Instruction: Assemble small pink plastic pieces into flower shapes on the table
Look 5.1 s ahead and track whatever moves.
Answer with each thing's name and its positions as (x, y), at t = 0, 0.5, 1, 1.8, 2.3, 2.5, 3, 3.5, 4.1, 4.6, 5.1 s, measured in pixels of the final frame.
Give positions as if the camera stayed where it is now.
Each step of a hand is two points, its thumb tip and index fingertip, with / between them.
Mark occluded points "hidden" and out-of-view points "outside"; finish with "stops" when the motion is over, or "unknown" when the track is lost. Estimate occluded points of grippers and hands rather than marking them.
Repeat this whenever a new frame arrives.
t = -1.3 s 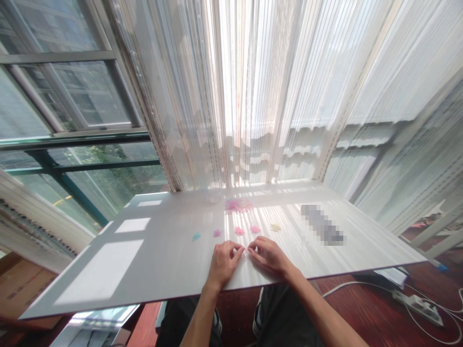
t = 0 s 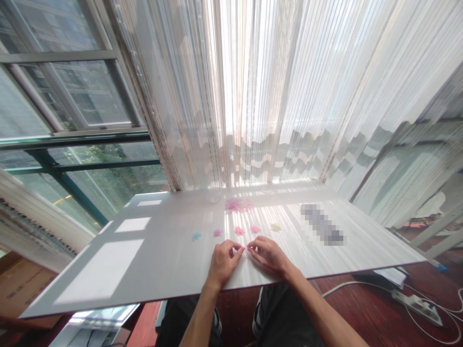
left hand: (243, 247)/(242, 252) (243, 248)/(242, 252) (242, 249)/(242, 252) (243, 249)/(242, 251) (243, 249)/(242, 249) (243, 248)/(243, 246) (243, 249)/(244, 249) (242, 247)/(243, 251) (239, 240)/(240, 240) (236, 229)/(237, 229) (232, 237)/(236, 234)

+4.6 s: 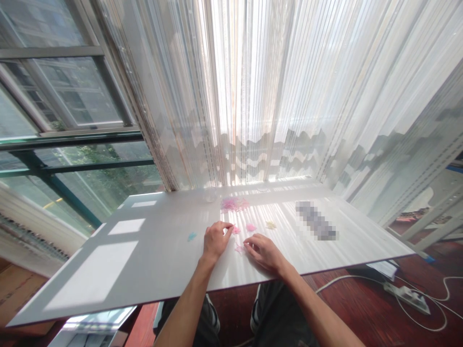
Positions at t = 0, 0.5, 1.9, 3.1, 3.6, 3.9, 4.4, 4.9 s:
left hand: (232, 228)/(233, 228) (229, 236)/(232, 233) (231, 246)/(235, 249) (241, 249)/(242, 247) stops

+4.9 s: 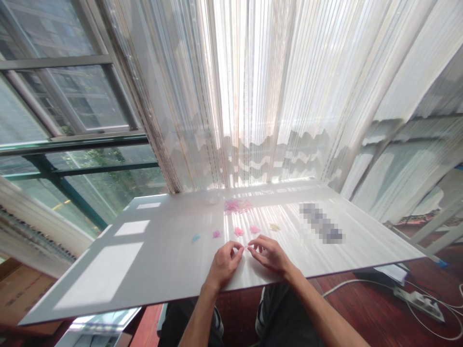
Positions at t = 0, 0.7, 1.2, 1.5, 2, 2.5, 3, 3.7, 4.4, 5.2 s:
right hand: (251, 249)/(248, 248) (254, 245)/(250, 246) (253, 245)/(249, 245) (251, 248)/(247, 247) (252, 247)/(248, 248) (259, 235)/(257, 236) (262, 232)/(261, 234) (263, 231)/(262, 234) (263, 229)/(260, 233) (264, 232)/(259, 229)

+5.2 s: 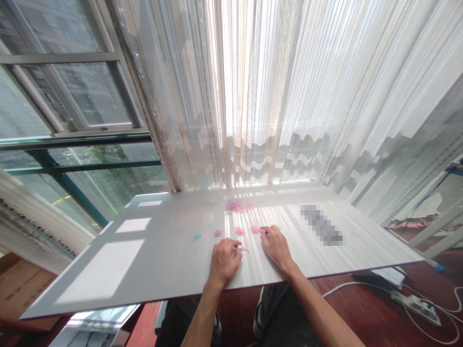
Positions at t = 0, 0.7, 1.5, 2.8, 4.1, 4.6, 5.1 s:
right hand: (264, 232)/(260, 229) (249, 250)/(246, 249) (250, 247)/(244, 245) (252, 243)/(250, 246) (244, 245)/(245, 247) stops

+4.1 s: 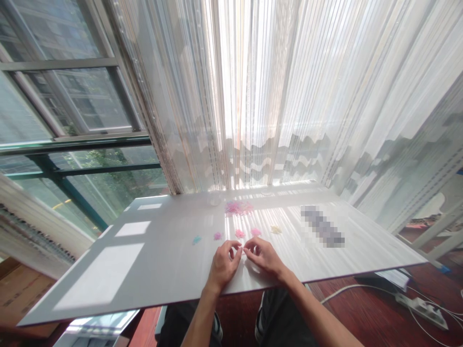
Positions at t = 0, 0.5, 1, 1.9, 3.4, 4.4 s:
left hand: (240, 249)/(241, 248) (241, 249)/(242, 250) (240, 250)/(241, 250) (241, 253)/(240, 253) (236, 233)/(238, 234) (239, 232)/(241, 232)
right hand: (244, 249)/(245, 250) (244, 251)/(245, 253) (245, 249)/(245, 250) (244, 251)/(243, 248) (251, 241)/(248, 241) (251, 240)/(249, 243)

